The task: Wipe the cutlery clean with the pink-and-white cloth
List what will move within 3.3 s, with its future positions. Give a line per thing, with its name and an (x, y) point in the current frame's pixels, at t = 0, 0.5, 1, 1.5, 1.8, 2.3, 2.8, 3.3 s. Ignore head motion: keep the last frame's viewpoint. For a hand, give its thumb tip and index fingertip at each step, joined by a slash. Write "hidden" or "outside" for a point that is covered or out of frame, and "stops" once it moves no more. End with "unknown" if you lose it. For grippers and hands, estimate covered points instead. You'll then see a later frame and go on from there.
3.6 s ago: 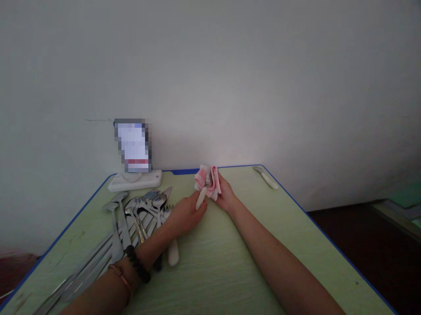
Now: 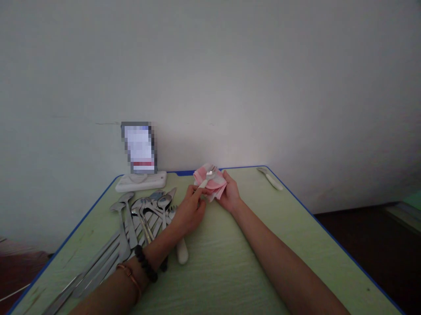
left hand: (202, 200)/(211, 193) (204, 200)/(213, 200) (208, 207)/(214, 214) (207, 194)/(208, 183) stops
right hand: (222, 170)/(211, 170) (222, 173)/(216, 171) (209, 178)/(208, 176) (211, 176)/(210, 175) (218, 174)/(216, 173) (212, 176)/(212, 175) (211, 174)/(211, 175) (210, 181)/(210, 178)

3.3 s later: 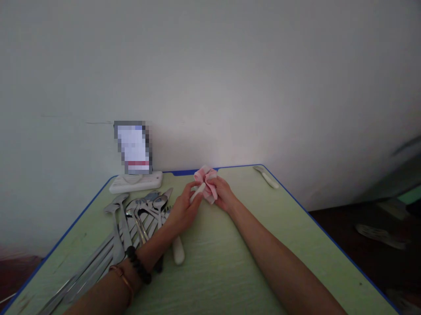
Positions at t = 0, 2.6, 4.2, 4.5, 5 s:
left hand: (201, 192)/(202, 183) (201, 190)/(198, 190) (202, 190)/(200, 191) (202, 191)/(199, 192) (201, 190)/(200, 184)
right hand: (206, 180)/(206, 176) (208, 170)/(203, 174) (204, 173)/(203, 180) stops

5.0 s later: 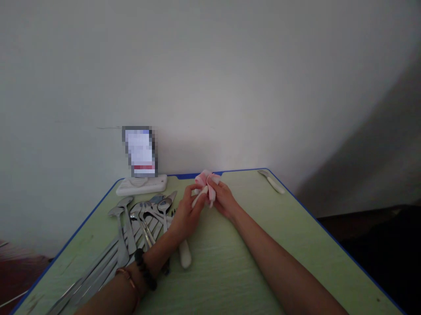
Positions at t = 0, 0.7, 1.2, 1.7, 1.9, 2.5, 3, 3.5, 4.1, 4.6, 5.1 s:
left hand: (205, 195)/(204, 189) (209, 198)/(209, 191) (206, 194)/(205, 187) (207, 194)/(206, 187) (207, 195)/(207, 189) (206, 194)/(206, 189) (208, 197)/(207, 192) (212, 202)/(213, 194) (212, 204)/(213, 193) (206, 195)/(207, 186) (206, 197)/(210, 192)
right hand: (208, 178)/(205, 182) (217, 174)/(212, 184) (216, 177)/(214, 175) (223, 171)/(208, 176) (217, 173)/(209, 176) (224, 174)/(211, 170) (211, 178)/(211, 179) (217, 173)/(214, 177) (218, 172)/(211, 174) (218, 172)/(210, 172) (213, 175)/(208, 177)

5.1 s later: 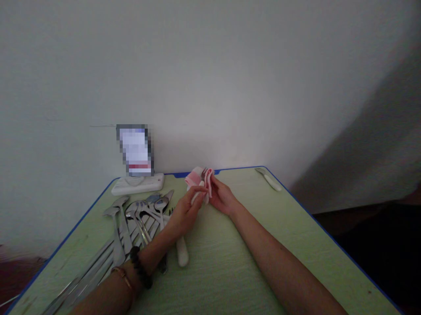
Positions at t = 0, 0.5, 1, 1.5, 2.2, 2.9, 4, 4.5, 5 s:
white-handled fork: (201, 186) (204, 188) (205, 190) (206, 191) (203, 189) (206, 190) (207, 188) stops
pink-and-white cloth: (199, 183) (205, 181) (205, 181) (207, 183) (206, 181) (210, 181) (209, 181) (211, 180) (211, 177)
left hand: (202, 194)/(206, 190) (206, 197)/(211, 198) (207, 199)/(212, 201) (207, 199)/(212, 198) (204, 195)/(207, 185) (206, 197)/(205, 188) (206, 199)/(214, 191) stops
right hand: (210, 173)/(204, 175) (206, 177)/(206, 180) (207, 177)/(206, 178) (208, 174)/(206, 178) (213, 174)/(209, 175) (208, 175)/(208, 174) (209, 173)/(207, 174) (214, 181)/(216, 178) (215, 172)/(213, 172)

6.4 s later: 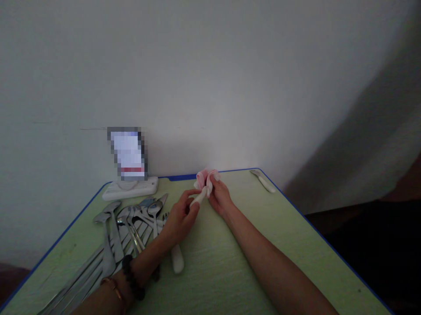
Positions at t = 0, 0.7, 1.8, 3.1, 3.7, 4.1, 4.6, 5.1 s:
left hand: (198, 200)/(201, 192) (198, 200)/(198, 202) (199, 198)/(197, 199) unknown
right hand: (210, 173)/(208, 176) (210, 173)/(209, 175) (205, 175)/(202, 178) (207, 173)/(201, 177) (204, 175)/(202, 181) (202, 179)/(200, 181) (207, 174)/(203, 180) (207, 174)/(204, 180)

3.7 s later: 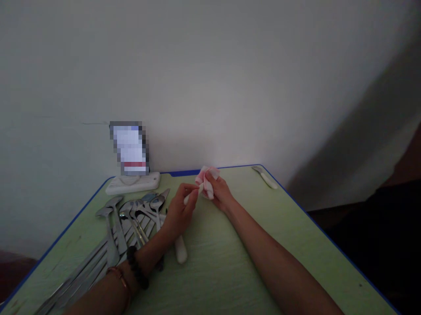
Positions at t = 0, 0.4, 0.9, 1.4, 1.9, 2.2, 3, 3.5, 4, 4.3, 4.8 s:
white-handled fork: (198, 189) (198, 189) (200, 190) (200, 190) (199, 190) (198, 190) (197, 189) (189, 181) (193, 176) (196, 167) (199, 182)
pink-and-white cloth: (207, 181) (205, 182) (208, 181) (208, 180) (208, 179) (204, 182) (204, 181) (209, 183) (220, 172) (204, 165) (202, 171)
left hand: (196, 192)/(197, 191) (195, 190)/(195, 191) (197, 191)/(198, 192) (195, 191)/(196, 193) (194, 190)/(195, 194) (196, 191)/(196, 193) (195, 191)/(195, 193) (185, 172)/(179, 184) (184, 172)/(179, 182) (194, 178)/(192, 177) (200, 187)/(197, 192)
right hand: (206, 172)/(204, 178) (204, 176)/(203, 178) (210, 171)/(205, 177) (210, 171)/(206, 177) (210, 171)/(206, 176) (205, 174)/(201, 180) (206, 173)/(201, 181) (206, 180)/(202, 181) (218, 166)/(214, 171) (205, 153)/(201, 162) (202, 164)/(202, 169)

